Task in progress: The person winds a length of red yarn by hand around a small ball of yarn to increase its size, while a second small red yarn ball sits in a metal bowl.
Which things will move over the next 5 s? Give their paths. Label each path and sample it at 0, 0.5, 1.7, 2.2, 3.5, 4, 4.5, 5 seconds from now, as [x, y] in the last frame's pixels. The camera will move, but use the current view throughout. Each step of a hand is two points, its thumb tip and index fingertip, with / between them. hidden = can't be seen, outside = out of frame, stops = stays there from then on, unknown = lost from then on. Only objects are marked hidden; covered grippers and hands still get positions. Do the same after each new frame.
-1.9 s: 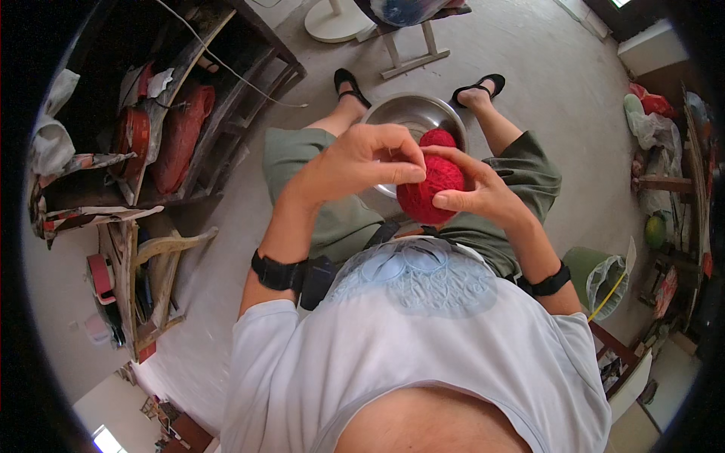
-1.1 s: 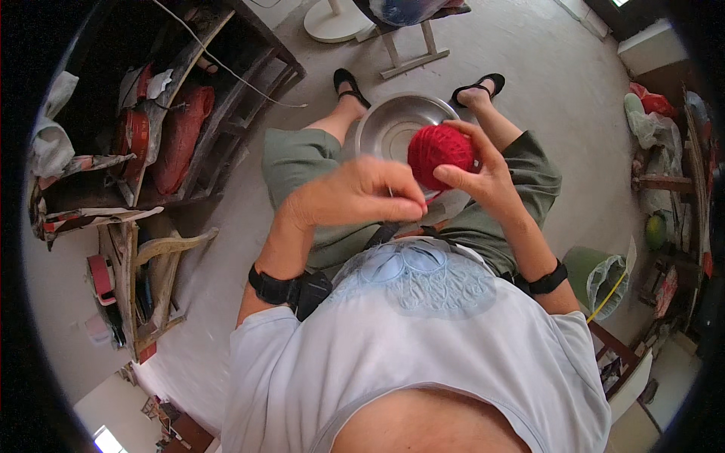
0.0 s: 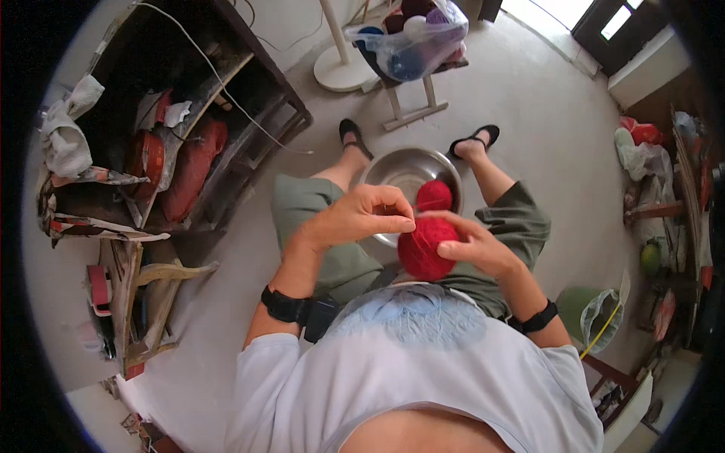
large red yarn ball: [428, 248] [468, 176] [423, 245] [470, 178] [428, 227] [488, 184] [430, 242] [470, 167]
left hand: [410, 231]/[412, 228] [412, 266]/[420, 263] [410, 236]/[413, 234] [404, 245]/[414, 240] [412, 243]/[412, 235] [397, 241]/[406, 240] [411, 227]/[413, 222] [413, 265]/[421, 260]
right hand: [438, 249]/[422, 219] [476, 186]/[477, 156] [429, 250]/[421, 214] [502, 186]/[473, 153] [424, 236]/[430, 200] [527, 194]/[483, 155] [440, 239]/[425, 208] [486, 172]/[477, 147]

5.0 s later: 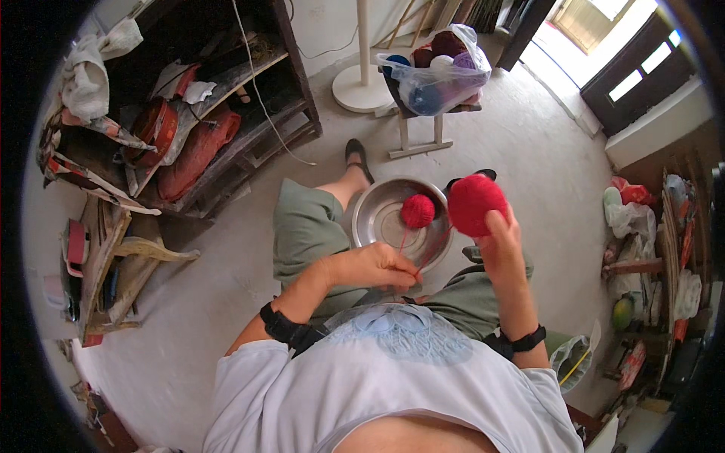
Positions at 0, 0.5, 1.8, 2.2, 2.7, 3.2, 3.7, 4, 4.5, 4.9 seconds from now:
large red yarn ball: [477, 205] [434, 274] [478, 216] [425, 274] [505, 221] [440, 255] [483, 218] [444, 234] [447, 262] [454, 227]
left hand: [411, 285]/[417, 283] [422, 238]/[425, 240] [401, 284]/[406, 283] [419, 255]/[422, 253] [393, 280]/[399, 280] [416, 259]/[420, 257] [405, 263]/[410, 263] [412, 278]/[418, 272] [410, 246]/[415, 249] [411, 283]/[416, 284]
right hand: [491, 211]/[484, 189] [455, 270]/[430, 245] [489, 229]/[486, 196] [438, 271]/[424, 243] [537, 232]/[511, 202] [442, 258]/[441, 232] [511, 226]/[483, 198] [438, 243]/[452, 213] [475, 263]/[444, 236] [449, 237]/[463, 209]

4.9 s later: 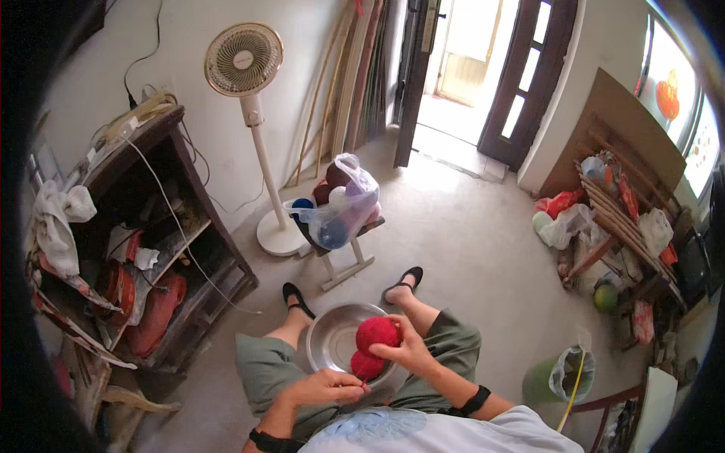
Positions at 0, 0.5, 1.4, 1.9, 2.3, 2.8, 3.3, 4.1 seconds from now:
large red yarn ball: [377, 337] [380, 374] [385, 363] [378, 338] [388, 346] [367, 356] [392, 319] [384, 345]
left hand: [358, 391]/[365, 390] [348, 364]/[354, 363] [343, 364]/[350, 363] [349, 388]/[356, 386] [341, 365]/[347, 364] [345, 376]/[350, 373] [333, 379]/[339, 377] [333, 365]/[339, 364]
right hand: [373, 347]/[381, 321] [401, 356]/[367, 354] [404, 354]/[372, 348] [375, 346]/[381, 320] [417, 336]/[380, 330] [363, 362]/[364, 340] [414, 321]/[386, 304] [400, 337]/[370, 332]

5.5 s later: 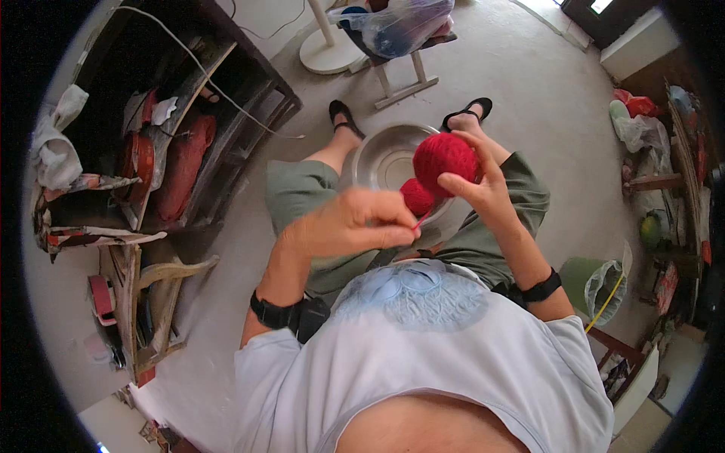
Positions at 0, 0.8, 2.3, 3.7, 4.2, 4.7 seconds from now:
large red yarn ball: [445, 164] [459, 143] [432, 198] [440, 219] [444, 170] [446, 188]
left hand: [405, 238]/[412, 230] [400, 237]/[411, 229] [402, 201]/[405, 197] [398, 180]/[403, 179] [403, 235]/[408, 229] [394, 189]/[403, 186]
right hand: [443, 179]/[454, 137] [481, 145]/[466, 123] [433, 206]/[430, 166] [455, 221]/[429, 174] [443, 178]/[448, 144] [477, 198]/[438, 162]

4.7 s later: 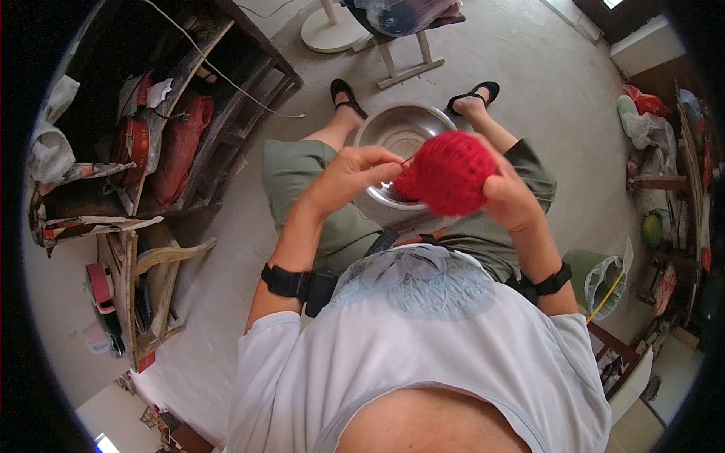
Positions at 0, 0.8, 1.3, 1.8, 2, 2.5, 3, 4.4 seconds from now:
large red yarn ball: [454, 173] [432, 208] [464, 130] [433, 203] [473, 185] [457, 141] [435, 191] [459, 137]
left hand: [397, 172]/[406, 169] [408, 161]/[413, 161] [402, 222]/[413, 214] [410, 172]/[413, 170] [394, 170]/[402, 170] [407, 233]/[418, 223] [404, 159]/[408, 161] [405, 236]/[415, 226]
right hand: [488, 187]/[446, 146] [453, 196]/[420, 172] [480, 125]/[474, 111] [445, 189]/[422, 171] [509, 165]/[459, 146] [456, 149]/[473, 117] [464, 188]/[430, 154] [461, 144]/[472, 120]

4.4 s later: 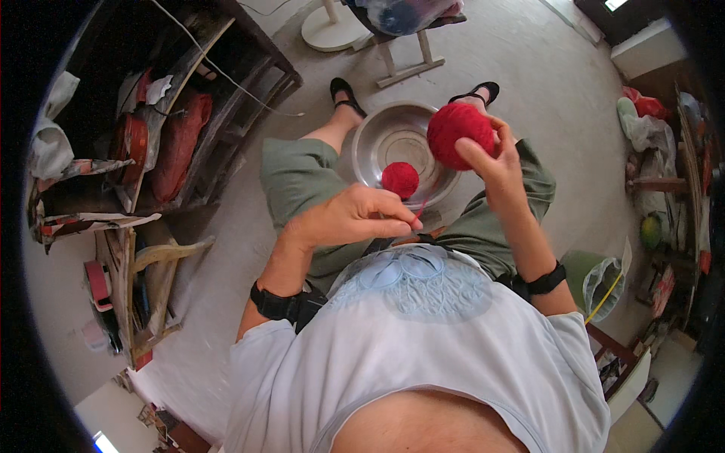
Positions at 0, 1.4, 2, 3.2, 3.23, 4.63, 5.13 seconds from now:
large red yarn ball: [460, 136] [442, 199] [433, 170] [424, 196] [423, 199] [444, 212] [467, 133]
left hand: [405, 235]/[415, 224] [404, 164]/[410, 165] [414, 199]/[416, 191] [414, 179]/[417, 175] [414, 169]/[418, 168] [415, 179]/[421, 180] [414, 227]/[422, 225]
right hand: [462, 142]/[473, 119] [478, 200]/[435, 155] [441, 176]/[435, 135] [436, 193]/[422, 153] [439, 198]/[419, 159] [465, 200]/[431, 177] [488, 131]/[478, 112]

